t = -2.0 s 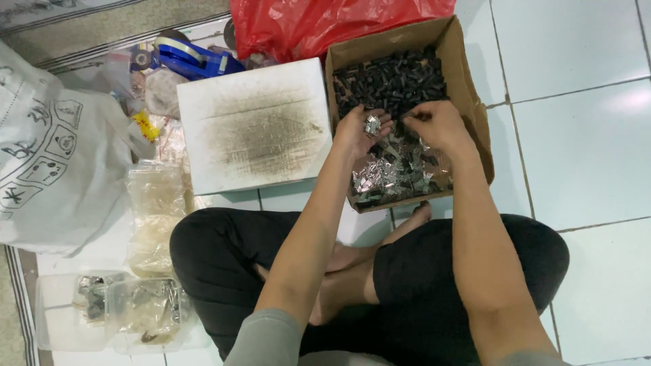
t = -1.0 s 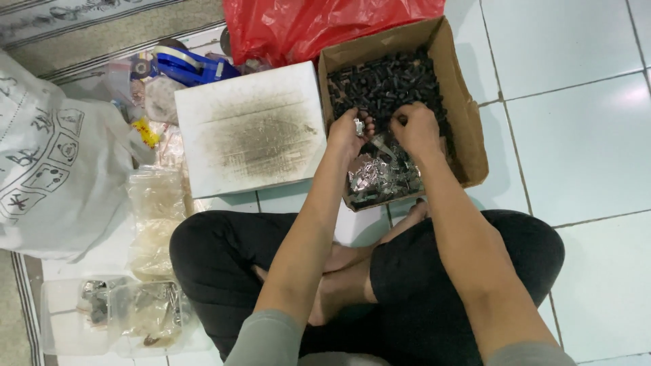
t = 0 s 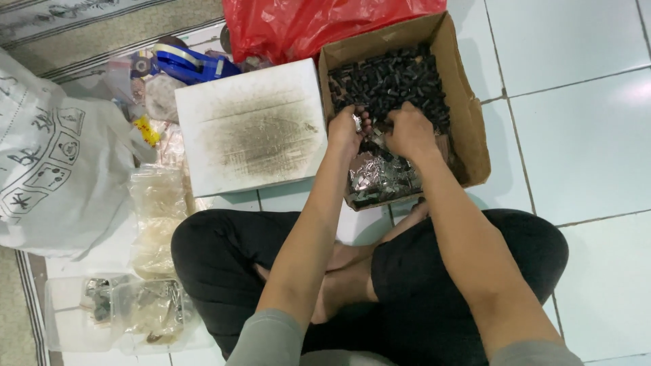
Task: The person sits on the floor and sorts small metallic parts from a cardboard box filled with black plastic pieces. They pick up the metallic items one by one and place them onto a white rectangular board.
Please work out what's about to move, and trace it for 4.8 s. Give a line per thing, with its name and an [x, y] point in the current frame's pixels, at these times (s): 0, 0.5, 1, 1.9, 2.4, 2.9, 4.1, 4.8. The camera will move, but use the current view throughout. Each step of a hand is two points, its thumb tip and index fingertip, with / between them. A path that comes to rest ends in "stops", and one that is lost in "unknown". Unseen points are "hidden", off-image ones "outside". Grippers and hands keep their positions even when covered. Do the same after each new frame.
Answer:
bunch of small silver metal pieces: [358, 123] [361, 125] [376, 125] [368, 131] [376, 125] [386, 119] [253, 120] [249, 132]
left hand: [354, 107]/[364, 109] [361, 109]/[369, 111] [385, 107]/[382, 109] [373, 114]/[377, 116] [375, 123]/[373, 120] [381, 115]/[381, 118] [247, 137]/[246, 113] [237, 144]/[233, 122]
right hand: [391, 133]/[391, 124] [386, 142]/[385, 134] [389, 115]/[392, 117] [389, 141]/[387, 135] [392, 125]/[392, 124] [397, 113]/[396, 115] [259, 126]/[262, 120] [397, 115]/[397, 107]

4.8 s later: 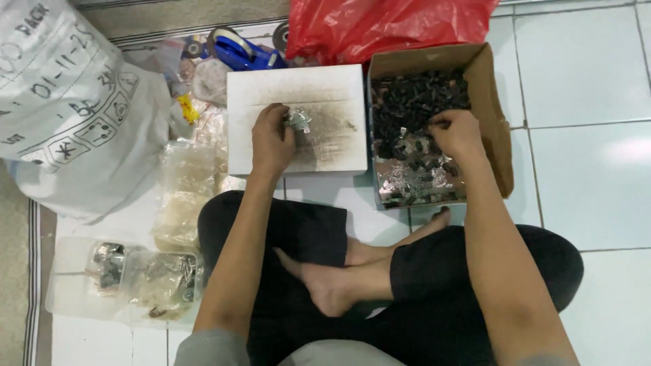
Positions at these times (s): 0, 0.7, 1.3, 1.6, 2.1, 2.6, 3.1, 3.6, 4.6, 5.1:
bunch of small silver metal pieces: hidden hidden hidden hidden hidden [415, 129] [417, 127] [427, 134] [431, 128] [438, 126]
left hand: [287, 130]/[287, 109] [409, 114]/[405, 108] [379, 116]/[397, 112] [379, 117]/[396, 113] [383, 118]/[398, 114] [390, 122]/[400, 120] [409, 121]/[409, 121] [418, 129]/[414, 129] [413, 138]/[420, 121] [416, 151]/[413, 139]
right hand: [433, 128]/[433, 121] [422, 129]/[417, 128] [392, 158]/[392, 160] [378, 158]/[381, 151] [380, 152]/[383, 155] [414, 139]/[414, 138] [427, 136]/[424, 138] [442, 134]/[440, 138] [436, 127]/[438, 129] [443, 124]/[448, 122]

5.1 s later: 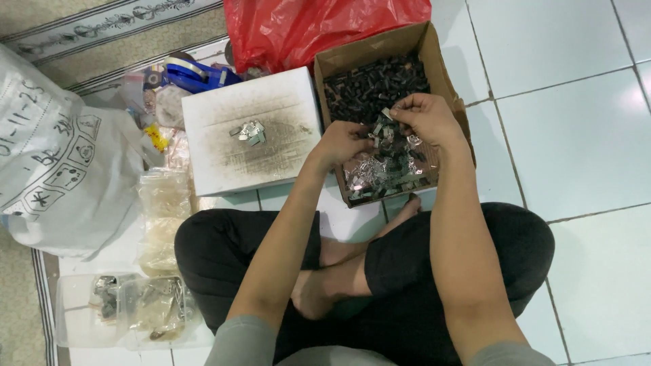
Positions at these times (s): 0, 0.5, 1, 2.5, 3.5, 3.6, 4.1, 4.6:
bunch of small silver metal pieces: [387, 116] [361, 122] [353, 124] [374, 119] [357, 124] stops
left hand: [376, 143]/[373, 130] [358, 106]/[368, 111] [349, 105]/[356, 116] [373, 115]/[375, 115] [360, 110]/[367, 111] [362, 109]/[365, 111] [362, 109]/[363, 112] [358, 106]/[358, 110]
right hand: [390, 113]/[396, 110] [388, 101]/[391, 95] [387, 128]/[380, 122] [385, 113]/[384, 117] [382, 125]/[384, 115] [380, 127]/[383, 118] [383, 122]/[381, 107] [381, 127]/[384, 120]

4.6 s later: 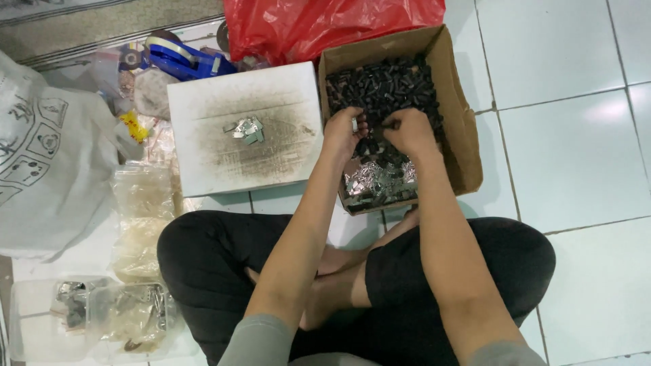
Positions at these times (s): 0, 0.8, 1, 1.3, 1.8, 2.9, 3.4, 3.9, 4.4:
bunch of small silver metal pieces: [355, 125] [355, 125] [356, 124] [356, 126] [358, 127] [366, 128] [367, 127] [369, 132] [363, 131]
left hand: [362, 108]/[361, 111] [362, 109]/[362, 112] [363, 107]/[365, 109] [363, 109]/[365, 110] [367, 109]/[367, 112] [367, 112]/[371, 113] [368, 113]/[372, 113] [368, 107]/[377, 115] [360, 108]/[369, 119]
right hand: [384, 131]/[387, 124] [393, 117]/[390, 117] [387, 145]/[394, 141] [397, 137]/[400, 129] [397, 129]/[399, 125] [394, 139]/[391, 128] [394, 125]/[395, 122] [387, 114]/[381, 112] [395, 142]/[393, 134]

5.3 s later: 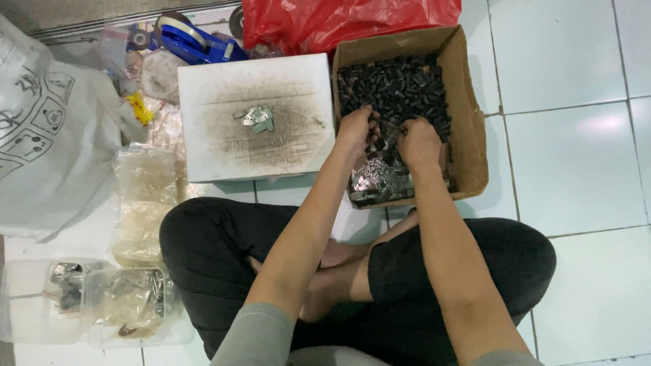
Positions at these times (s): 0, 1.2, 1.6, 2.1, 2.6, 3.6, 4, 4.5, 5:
left hand: [368, 107]/[379, 116] [365, 107]/[376, 114] [364, 105]/[373, 113] [364, 106]/[372, 114] [388, 113]/[382, 121] [374, 109]/[373, 111] [386, 118]/[384, 122] [382, 114]/[379, 112] [380, 117]/[380, 113]
right hand: [404, 136]/[403, 130] [392, 146]/[394, 139] [387, 145]/[385, 135] [391, 146]/[386, 132] [398, 118]/[401, 123] [386, 141]/[382, 129] [401, 118]/[400, 115] [405, 136]/[409, 129] [401, 136]/[400, 131]

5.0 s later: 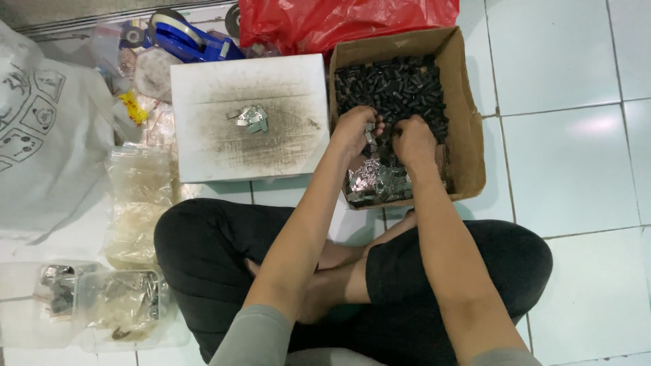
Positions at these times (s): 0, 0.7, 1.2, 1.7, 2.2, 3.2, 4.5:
bunch of small silver metal pieces: [369, 129] [371, 130] [367, 128] [366, 127] [378, 120] [250, 112] [261, 115]
left hand: [377, 117]/[377, 113] [382, 111]/[382, 115] [374, 111]/[374, 113] [373, 111]/[373, 114] [376, 113]/[384, 100] [230, 110]/[240, 91] [312, 161]/[318, 155]
right hand: [398, 136]/[397, 132] [397, 127]/[398, 122] [398, 142]/[396, 137] [390, 144]/[388, 136] [394, 109]/[390, 113] [262, 93]/[265, 87] [370, 191]/[358, 175]

